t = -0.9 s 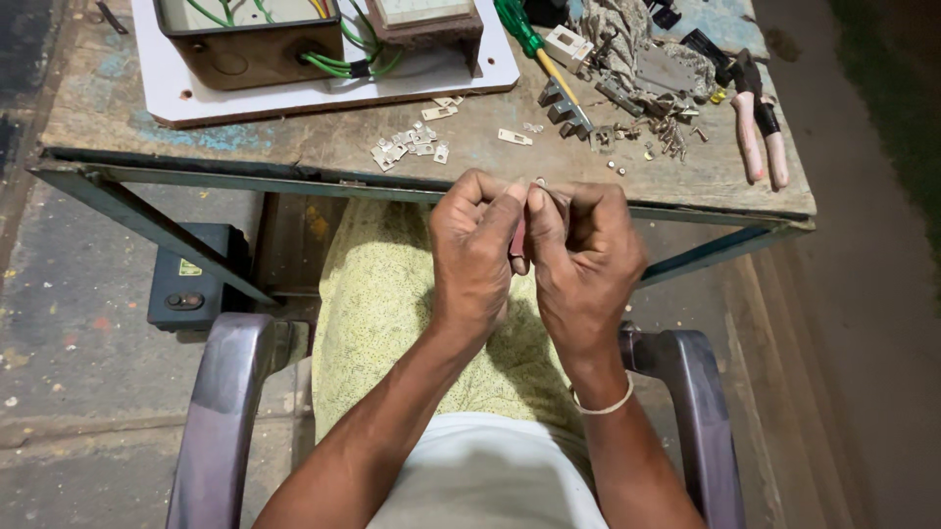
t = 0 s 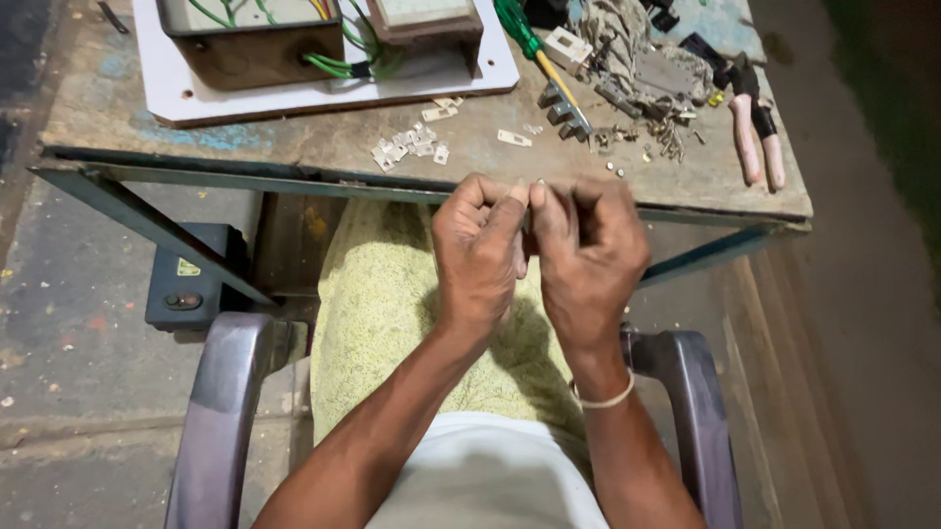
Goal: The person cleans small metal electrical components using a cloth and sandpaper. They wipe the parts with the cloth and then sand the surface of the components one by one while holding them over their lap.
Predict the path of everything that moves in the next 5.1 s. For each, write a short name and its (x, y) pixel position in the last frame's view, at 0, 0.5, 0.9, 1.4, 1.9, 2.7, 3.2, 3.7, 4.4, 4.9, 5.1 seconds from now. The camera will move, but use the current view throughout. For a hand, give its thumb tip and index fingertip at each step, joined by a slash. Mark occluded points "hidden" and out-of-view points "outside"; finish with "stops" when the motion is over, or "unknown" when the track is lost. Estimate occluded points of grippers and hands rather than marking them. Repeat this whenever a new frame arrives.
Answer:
small metal contact plate: (531, 187) (528, 179) (529, 185) (536, 195) stops
folded reddish-brown sandpaper: (565, 210) (558, 216) (568, 205) (554, 223) (586, 200) (585, 202) (584, 209) (582, 211) (584, 213) (582, 216) (578, 217)
left hand: (520, 188)/(516, 208) (511, 182)/(509, 200) (518, 188)/(516, 207) (523, 193)/(517, 212) (530, 195)/(527, 212) (534, 192)/(540, 202) (535, 196)/(535, 209) stops
right hand: (540, 189)/(554, 189) (537, 198)/(547, 196) (541, 186)/(549, 187) (542, 202)/(552, 198) (564, 190)/(574, 189) (566, 190)/(566, 189) (562, 193)/(568, 199) (558, 191)/(566, 195) (565, 199)/(573, 200) (558, 189)/(568, 198) (557, 195)/(569, 200)

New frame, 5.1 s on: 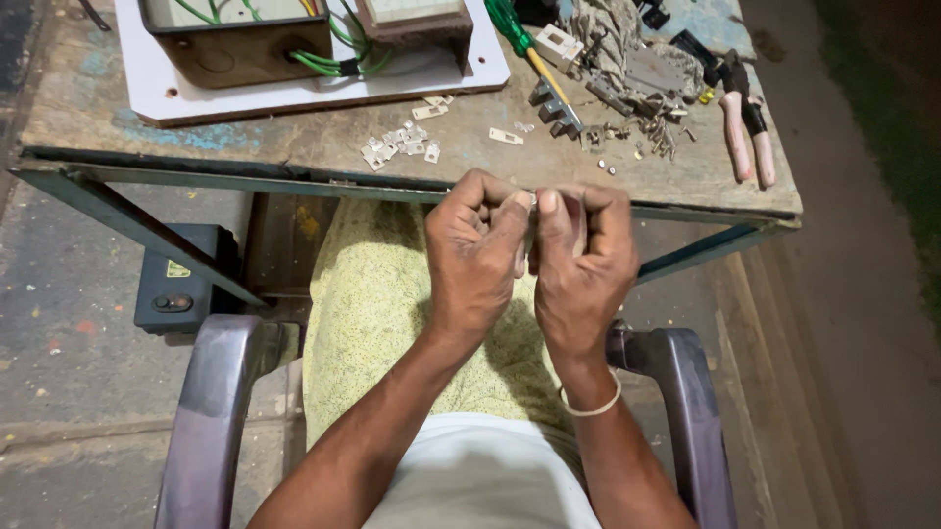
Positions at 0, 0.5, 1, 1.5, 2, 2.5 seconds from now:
right hand: (551, 194)/(563, 199) (560, 195)/(562, 193) (554, 195)/(561, 194) (543, 195)/(552, 184) (542, 199)/(549, 190) (539, 202)/(545, 194)

